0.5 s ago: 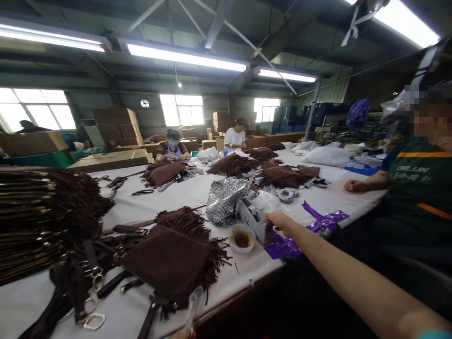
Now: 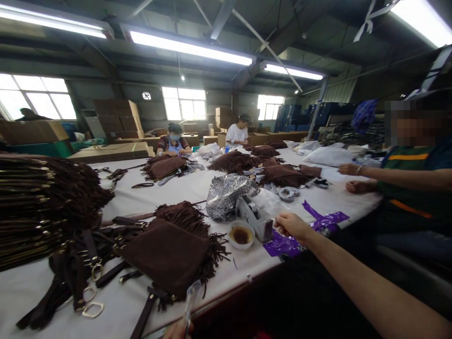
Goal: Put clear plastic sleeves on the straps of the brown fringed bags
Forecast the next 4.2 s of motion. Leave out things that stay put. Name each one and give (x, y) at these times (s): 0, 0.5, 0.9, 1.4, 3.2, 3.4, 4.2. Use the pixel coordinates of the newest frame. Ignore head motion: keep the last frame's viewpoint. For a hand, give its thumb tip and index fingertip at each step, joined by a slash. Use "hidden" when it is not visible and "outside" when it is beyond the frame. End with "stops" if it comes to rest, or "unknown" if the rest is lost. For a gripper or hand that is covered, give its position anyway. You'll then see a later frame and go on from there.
brown fringed bag: hidden hidden (166, 261) (166, 265) hidden (173, 256) (163, 270)
long clear plastic sleeve: hidden hidden (187, 318) (184, 325) hidden (196, 314) outside
piece of clear tape: (273, 224) (271, 230) (203, 318) hidden hidden hidden hidden
right hand: (275, 218)/(276, 225) (273, 231)/(277, 236) (216, 310)/(224, 321) (183, 335)/outside unknown

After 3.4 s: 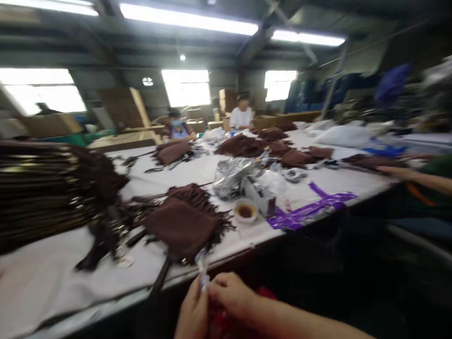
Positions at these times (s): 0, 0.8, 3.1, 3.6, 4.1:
brown fringed bag: (181, 226) (173, 237) hidden hidden (154, 244)
long clear plastic sleeve: (203, 269) (211, 337) hidden hidden hidden

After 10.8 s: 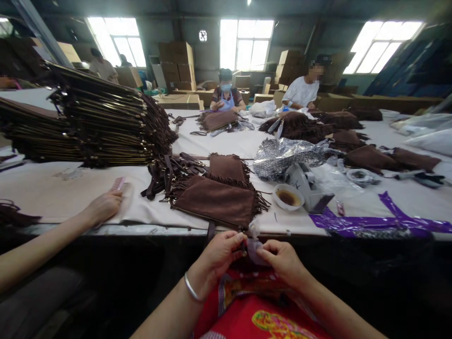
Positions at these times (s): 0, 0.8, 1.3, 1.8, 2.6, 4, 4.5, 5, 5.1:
small clear plastic sleeve: (255, 250) (247, 259) (244, 251) (242, 240) (232, 240) stops
left hand: (246, 236)/(245, 241) (244, 241)/(246, 246) (242, 240)/(241, 246) (247, 231)/(246, 239) (234, 242)/(238, 248) (236, 238)/(232, 249) unknown
right hand: (256, 249)/(260, 257) (247, 250)/(249, 259) (248, 241)/(248, 254) (245, 242)/(243, 250) (237, 239)/(238, 242) (340, 186)/(336, 182) (323, 178)/(325, 185) (333, 203)/(331, 209) (325, 210)/(326, 217)

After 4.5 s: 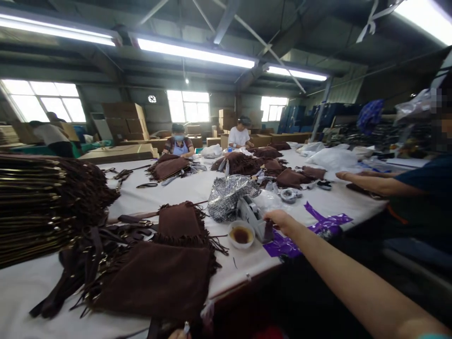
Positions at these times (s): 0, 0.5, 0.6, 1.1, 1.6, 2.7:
brown fringed bag: (155, 282) (153, 282) (157, 284) (159, 288) (155, 289) (161, 295)
small clear plastic sleeve: (185, 332) (184, 331) (184, 334) outside outside outside
right hand: (261, 210)/(265, 217) (275, 231)/(276, 238) (272, 241)/(275, 248) outside outside outside

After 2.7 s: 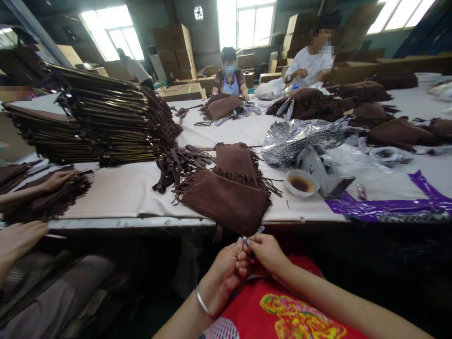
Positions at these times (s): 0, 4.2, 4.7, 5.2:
left hand: (244, 238)/(246, 249) (235, 210)/(237, 201) (224, 209)/(220, 205) (241, 204)/(242, 211)

